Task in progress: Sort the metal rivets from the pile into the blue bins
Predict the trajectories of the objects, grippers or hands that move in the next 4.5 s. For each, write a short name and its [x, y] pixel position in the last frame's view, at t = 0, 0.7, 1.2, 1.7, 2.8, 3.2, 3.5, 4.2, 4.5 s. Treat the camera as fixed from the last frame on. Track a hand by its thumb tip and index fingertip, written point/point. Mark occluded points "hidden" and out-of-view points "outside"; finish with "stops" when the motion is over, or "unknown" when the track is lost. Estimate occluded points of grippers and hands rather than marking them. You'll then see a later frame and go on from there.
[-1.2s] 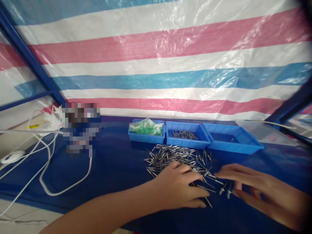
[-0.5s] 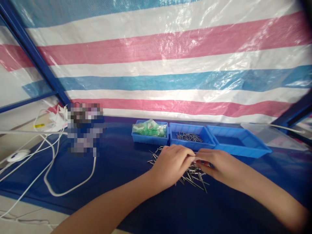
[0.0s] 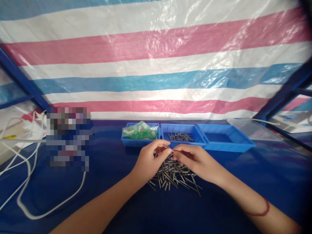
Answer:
silver metal rivet: hidden hidden hidden hidden hidden hidden hidden [177, 158] [173, 152]
left hand: [170, 151]/[170, 146] [171, 150]/[172, 149] [176, 161]/[176, 154] [177, 165]/[176, 163] [171, 152]/[173, 152] [185, 175]/[184, 161] [185, 182]/[185, 173] [174, 158]/[175, 161] [169, 152]/[171, 154]
right hand: [174, 154]/[174, 162] [177, 153]/[177, 154] [214, 129]/[212, 132] [201, 136]/[199, 139] [181, 150]/[183, 155] [219, 126]/[219, 129] [204, 133]/[203, 137] [176, 165]/[175, 165] [173, 158]/[171, 160]

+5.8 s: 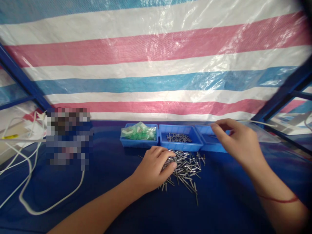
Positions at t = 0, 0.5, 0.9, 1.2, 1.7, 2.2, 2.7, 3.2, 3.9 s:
silver metal rivet: hidden hidden [173, 161] [172, 153] [172, 154] [174, 151] hidden hidden hidden
left hand: [175, 165]/[176, 158] [177, 175]/[176, 173] [170, 160]/[172, 162] [169, 157]/[170, 159] [172, 160]/[173, 163] [169, 157]/[168, 158] [178, 175]/[176, 167] [171, 162]/[172, 163] [173, 159]/[175, 160]
right hand: [211, 128]/[212, 130] [187, 147]/[185, 146] [176, 166]/[176, 168] [175, 154]/[177, 157] [174, 155]/[175, 158] [178, 154]/[178, 157] [214, 135]/[218, 139] [182, 158]/[181, 158] [175, 154]/[174, 157]

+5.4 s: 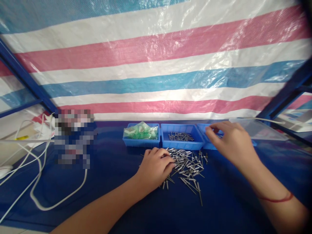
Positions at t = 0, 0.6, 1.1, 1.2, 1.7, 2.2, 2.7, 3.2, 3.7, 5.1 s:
silver metal rivet: hidden [173, 152] [172, 151] [172, 151] [172, 150] [189, 134] hidden hidden hidden hidden
silver metal rivet: hidden hidden hidden hidden hidden hidden hidden [175, 156] [172, 149] hidden
left hand: [174, 164]/[174, 164] [169, 154]/[171, 156] [170, 152]/[172, 152] [169, 151]/[171, 152] [169, 150]/[170, 151] [174, 159]/[175, 153] [174, 166]/[175, 165] [173, 156]/[175, 156] [168, 150]/[170, 150] [175, 167]/[175, 164]
right hand: [206, 130]/[207, 132] [178, 155]/[176, 159] [174, 155]/[171, 156] [174, 155]/[171, 157] [174, 154]/[174, 157] [196, 133]/[196, 137] [203, 132]/[205, 133] [174, 161]/[171, 164] [175, 151]/[174, 150] [215, 131]/[221, 136]

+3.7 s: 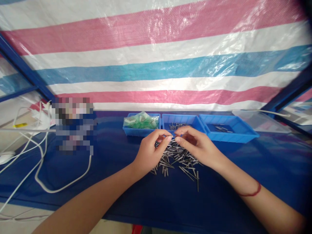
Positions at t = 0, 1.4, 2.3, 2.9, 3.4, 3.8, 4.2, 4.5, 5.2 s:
silver metal rivet: hidden hidden [175, 143] [174, 142] [195, 127] hidden hidden hidden hidden
left hand: [169, 139]/[171, 139] [176, 156]/[175, 153] [173, 145]/[174, 144] [174, 145]/[174, 148] [176, 150]/[176, 142] [175, 156]/[175, 155] [173, 151]/[172, 153] [172, 143]/[172, 146] [172, 142]/[172, 143]
right hand: [177, 140]/[175, 139] [218, 122]/[224, 127] [179, 148]/[174, 146] [177, 140]/[179, 144] [201, 129]/[199, 130] [224, 124]/[230, 128] [199, 133]/[199, 137] [179, 149]/[175, 149] [173, 147]/[174, 152]

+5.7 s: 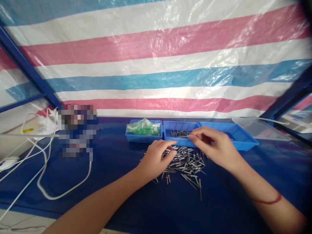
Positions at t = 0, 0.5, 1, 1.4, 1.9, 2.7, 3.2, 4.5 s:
silver metal rivet: hidden hidden hidden hidden [176, 150] [183, 140] hidden hidden
left hand: [176, 153]/[178, 146] [177, 163]/[176, 163] [177, 164]/[176, 163] [174, 156]/[174, 158] [175, 155]/[175, 157] [176, 157]/[173, 151] [176, 161]/[174, 163] [171, 146]/[173, 142]
right hand: [193, 137]/[193, 139] [230, 128]/[236, 131] [198, 140]/[198, 143] [182, 156]/[179, 157] [181, 151]/[181, 155] [194, 141]/[192, 145] [224, 128]/[226, 130] [181, 145]/[179, 146]

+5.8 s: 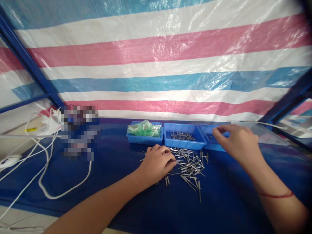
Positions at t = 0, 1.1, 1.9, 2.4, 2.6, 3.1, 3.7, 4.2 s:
left hand: [176, 163]/[176, 163] [176, 154]/[175, 156] [178, 166]/[177, 165] [174, 154]/[175, 155] [174, 152]/[176, 154] [176, 157]/[176, 155] [179, 169]/[177, 168] [180, 171]/[175, 168]
right hand: [214, 130]/[216, 133] [181, 149]/[178, 151] [223, 134]/[228, 140] [183, 154]/[184, 159] [182, 150]/[182, 156] [182, 148]/[182, 150] [218, 131]/[218, 132] [186, 151]/[187, 154]

